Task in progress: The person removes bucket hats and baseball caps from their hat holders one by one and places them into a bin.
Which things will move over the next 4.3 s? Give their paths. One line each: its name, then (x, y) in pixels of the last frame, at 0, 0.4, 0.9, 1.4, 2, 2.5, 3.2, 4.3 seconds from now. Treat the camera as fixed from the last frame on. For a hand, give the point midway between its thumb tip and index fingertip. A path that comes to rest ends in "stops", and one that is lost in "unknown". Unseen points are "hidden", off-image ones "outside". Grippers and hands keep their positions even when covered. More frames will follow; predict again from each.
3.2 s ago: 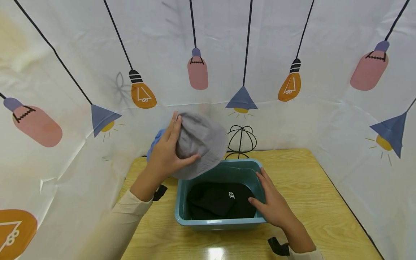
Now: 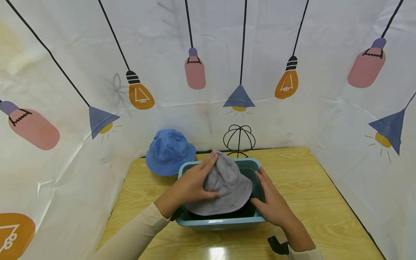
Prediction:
grey bucket hat: (222, 186) (221, 188) (222, 192) (222, 194) (222, 196) (225, 198) (223, 200) (222, 200)
left hand: (220, 176) (222, 179) (226, 182) (228, 188) (232, 193) (234, 198) (236, 205) (236, 207)

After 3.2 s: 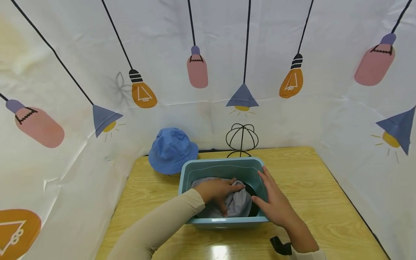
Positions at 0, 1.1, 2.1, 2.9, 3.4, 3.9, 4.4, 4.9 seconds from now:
left hand: (238, 205) (238, 207) (239, 202) (232, 183) (216, 169) (203, 156) (195, 149) unknown

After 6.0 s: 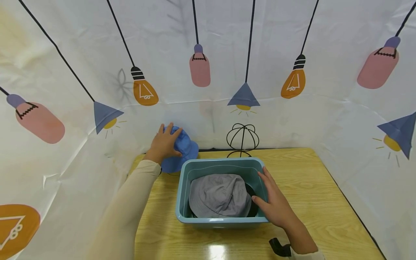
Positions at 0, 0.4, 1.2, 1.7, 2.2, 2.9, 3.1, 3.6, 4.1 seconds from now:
blue bucket hat: (177, 149) (177, 149) (178, 147) (178, 144) (176, 144) (171, 143) (170, 144) (170, 146) (169, 142)
left hand: (180, 142) (179, 141) (177, 139) (174, 136) (168, 135) (159, 126) (159, 125) (156, 128) (158, 122)

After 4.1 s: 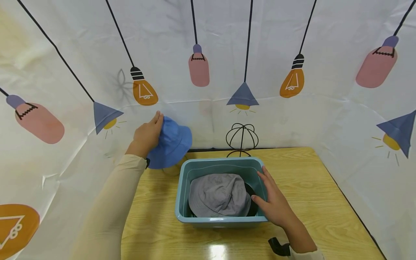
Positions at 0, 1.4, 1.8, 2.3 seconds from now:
blue bucket hat: (168, 142) (160, 135) (158, 138) (166, 131)
left hand: (157, 122) (146, 120) (147, 122) (156, 114)

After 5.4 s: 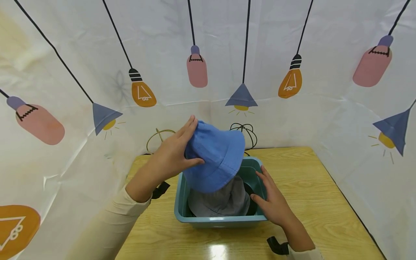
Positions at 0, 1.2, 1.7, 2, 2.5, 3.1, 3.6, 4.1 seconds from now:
blue bucket hat: (213, 156) (219, 181) (218, 184) (219, 186) (223, 189) (225, 191) (225, 193) (225, 195)
left hand: (201, 141) (213, 164) (214, 168) (217, 170) (221, 177) (227, 181) (231, 185) (233, 189)

